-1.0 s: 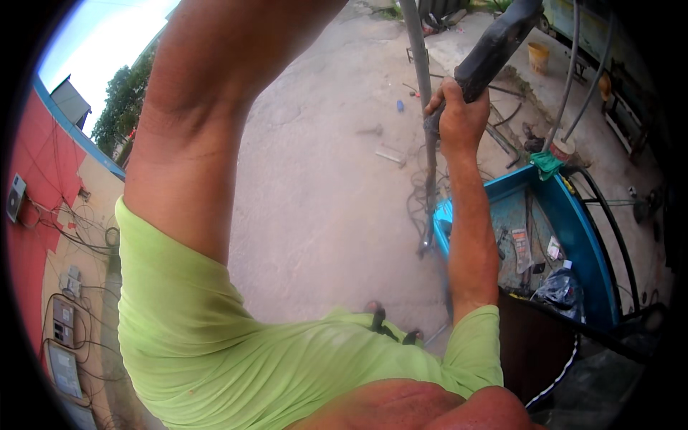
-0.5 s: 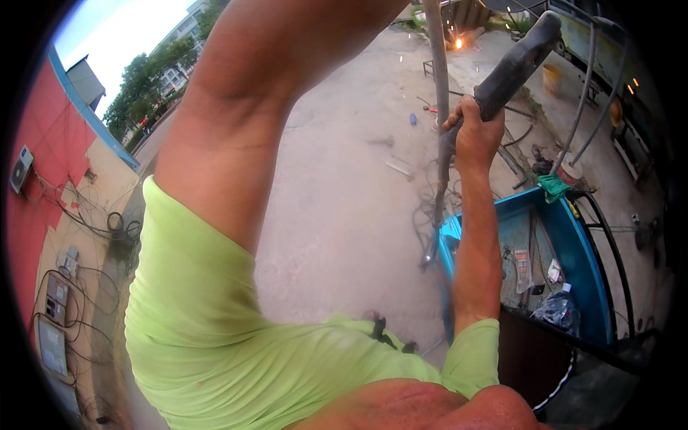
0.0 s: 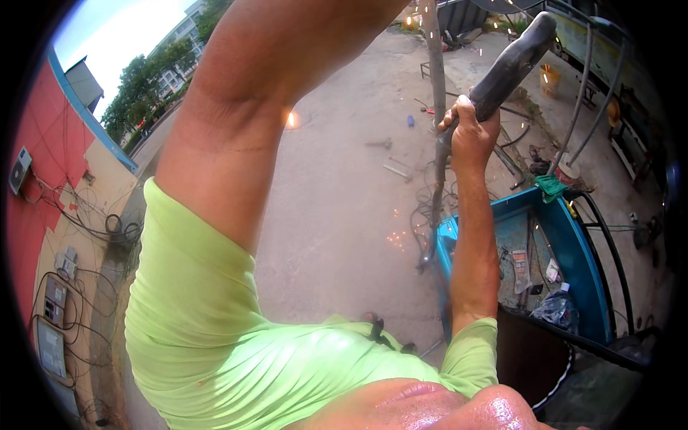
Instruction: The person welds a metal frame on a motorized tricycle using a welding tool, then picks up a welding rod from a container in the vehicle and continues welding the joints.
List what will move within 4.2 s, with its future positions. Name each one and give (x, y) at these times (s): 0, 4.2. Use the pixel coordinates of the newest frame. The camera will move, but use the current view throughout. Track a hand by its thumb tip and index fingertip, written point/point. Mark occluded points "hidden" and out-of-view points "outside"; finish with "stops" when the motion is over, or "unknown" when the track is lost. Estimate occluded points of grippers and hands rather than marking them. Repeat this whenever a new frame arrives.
black welding electrode holder: (505, 74) (492, 119)
right hand: (458, 99)/(466, 95) (450, 151)/(464, 146)

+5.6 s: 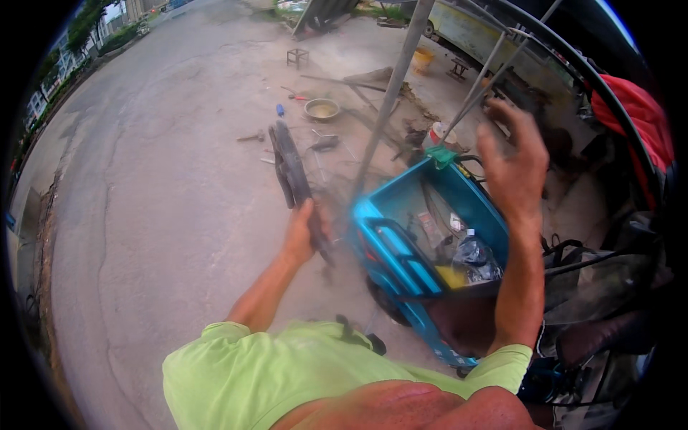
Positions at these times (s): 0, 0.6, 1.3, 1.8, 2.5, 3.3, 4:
black welding electrode holder: (297, 181) (375, 67) (401, 62) (405, 56) (354, 31) (389, 58) (397, 55)
left hand: (308, 199)/(319, 202) (365, 128)/(357, 117) (384, 94)/(370, 79) (383, 87)/(374, 74) (371, 75)/(370, 76) (371, 99)/(365, 86) (378, 91)/(371, 79)
right hand: (483, 134)/(492, 110) (567, 62)/(590, 67) (566, 62)/(591, 69) (563, 61)/(591, 73) (566, 65)/(593, 77) (563, 60)/(589, 72) (562, 60)/(590, 73)

